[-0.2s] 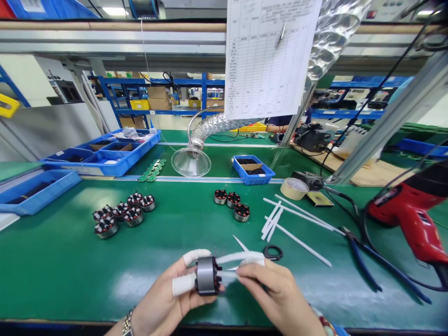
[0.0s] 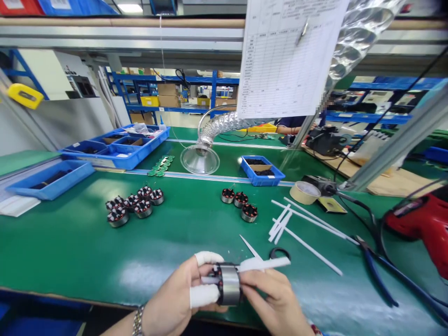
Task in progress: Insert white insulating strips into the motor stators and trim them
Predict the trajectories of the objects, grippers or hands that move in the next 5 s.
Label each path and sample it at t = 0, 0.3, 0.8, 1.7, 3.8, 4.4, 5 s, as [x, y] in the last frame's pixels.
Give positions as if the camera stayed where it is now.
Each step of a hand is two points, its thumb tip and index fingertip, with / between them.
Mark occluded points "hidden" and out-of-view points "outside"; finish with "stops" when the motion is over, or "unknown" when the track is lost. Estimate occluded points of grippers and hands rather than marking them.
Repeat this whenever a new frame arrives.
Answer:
steel motor stator: [227, 284] [234, 294] [228, 308] [202, 272] [230, 315] [227, 318] [189, 246]
white insulating strip: [263, 265] [276, 280] [277, 305] [241, 255] [288, 298] [283, 300] [216, 212]
white insulating strip: [209, 280] [210, 286] [208, 285] [242, 259] hidden hidden [218, 226]
white insulating strip: hidden hidden hidden hidden [272, 237] [272, 237] [263, 242]
left hand: [224, 291]/[225, 262] [230, 296]/[226, 271] [218, 307]/[221, 281] [205, 272]/[205, 256] [219, 314]/[225, 289] [222, 315]/[225, 291] [194, 248]/[193, 233]
right hand: [242, 281]/[235, 285] [246, 288]/[234, 291] [250, 301]/[238, 288] [274, 255]/[256, 240] unknown

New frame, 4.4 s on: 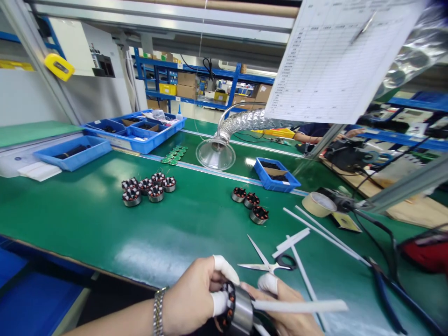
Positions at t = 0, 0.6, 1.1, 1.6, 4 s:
steel motor stator: [237, 311] [203, 236] [198, 235] [204, 244] [233, 304]
white insulating strip: [300, 306] [232, 208] [225, 207] [236, 219] [285, 310]
white insulating strip: [291, 243] [273, 245] [260, 244] [240, 241] hidden
left hand: [233, 308]/[238, 285] [207, 239]/[207, 224] [203, 241]/[203, 224] [212, 246]/[208, 232] [227, 295]/[230, 274]
right hand: [260, 305]/[239, 287] [299, 241]/[286, 237] [293, 247]/[280, 242] [278, 251]/[267, 250] unknown

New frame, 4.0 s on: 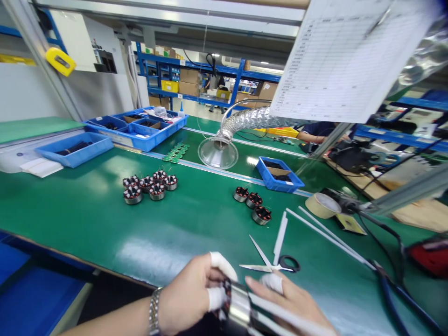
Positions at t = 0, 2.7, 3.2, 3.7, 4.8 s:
steel motor stator: [236, 307] [245, 304] [246, 311] [238, 306] [202, 237]
white insulating strip: [290, 315] [320, 305] hidden hidden [237, 220]
white insulating strip: [281, 231] [281, 231] [281, 231] [281, 231] [297, 240]
left hand: [230, 297]/[233, 276] [233, 300]/[238, 276] [238, 308]/[241, 290] [232, 298]/[235, 279] [211, 238]/[206, 221]

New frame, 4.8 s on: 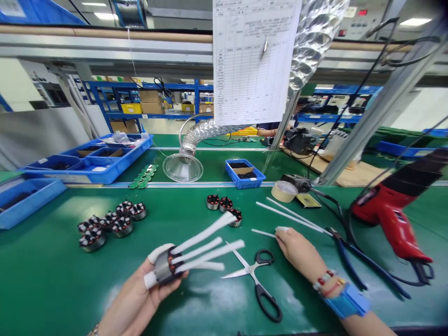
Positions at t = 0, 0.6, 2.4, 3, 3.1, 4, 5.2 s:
steel motor stator: [167, 266] [200, 291] [200, 312] [184, 261] [179, 260] [186, 265] [184, 268]
black-handled scissors: [250, 270] [250, 270] [250, 270] [247, 272] [251, 276] [228, 275] [223, 264]
white insulating strip: [202, 235] [245, 269] [237, 272] [202, 232] [184, 232] hidden hidden
white insulating strip: [266, 233] [213, 288] hidden hidden hidden hidden hidden
left hand: [174, 265]/[172, 246] [192, 297]/[199, 268] [189, 289]/[190, 285] [187, 274]/[178, 228] [180, 273]/[171, 229] [191, 276]/[189, 268] [180, 252]/[184, 258]
right hand: [276, 236]/[273, 240] [226, 287]/[223, 301] [243, 283]/[232, 258] [258, 294]/[253, 266] [265, 292]/[254, 270] [248, 292]/[234, 273] [238, 269]/[224, 263]

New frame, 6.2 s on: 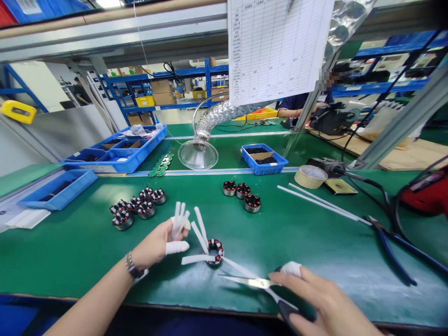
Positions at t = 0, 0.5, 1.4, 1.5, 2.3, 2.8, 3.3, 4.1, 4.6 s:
steel motor stator: [214, 253] [216, 259] [214, 268] [214, 267] [216, 263] [217, 259] [157, 196] [142, 193] [142, 193]
steel motor stator: [230, 189] [230, 189] [230, 189] [230, 189] [230, 189] [230, 189] [230, 189] [220, 201] [212, 248]
black-handled scissors: [262, 283] [260, 283] [249, 274] [246, 274] [268, 256] [279, 246] stops
bunch of white strip offcuts: [178, 222] [207, 237] [223, 235] [223, 236] [237, 220] [283, 236] [313, 228] [306, 224] [316, 229]
left hand: [192, 246]/[192, 229] [216, 281]/[222, 252] [232, 253]/[227, 248] [232, 253]/[227, 250] [245, 246]/[246, 240] [236, 276]/[234, 234] [185, 205]/[189, 196] [227, 205]/[220, 194] [203, 245]/[209, 235]
right hand: [292, 305]/[270, 276] [293, 306]/[266, 280] [277, 297]/[255, 274] [276, 291]/[253, 274] [275, 254]/[244, 237] [308, 237]/[288, 232] [328, 231]/[316, 225] [320, 229]/[310, 220] [302, 239]/[287, 227]

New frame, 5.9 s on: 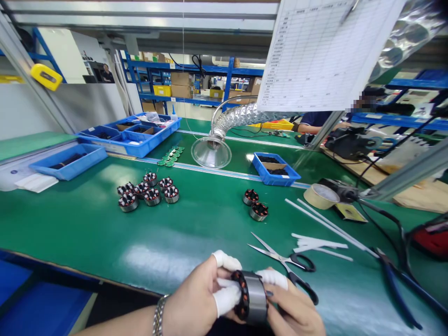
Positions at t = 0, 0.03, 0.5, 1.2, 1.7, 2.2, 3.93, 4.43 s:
steel motor stator: [250, 297] [250, 297] [241, 308] [220, 266] [206, 244] [214, 244] [240, 303] [239, 304]
bunch of white strip offcuts: [318, 245] [318, 245] [318, 245] [281, 206] [279, 241] [263, 239] [268, 239] [268, 239]
white insulating strip: [227, 283] [227, 281] [223, 284] [255, 258] [232, 240] [235, 234] [280, 276] [275, 280]
left hand: [247, 296]/[240, 275] [246, 295]/[239, 276] [239, 301]/[235, 280] [222, 267]/[222, 255] [212, 248]/[205, 233] [217, 248]/[213, 236] [233, 300]/[236, 279] [234, 306]/[237, 284]

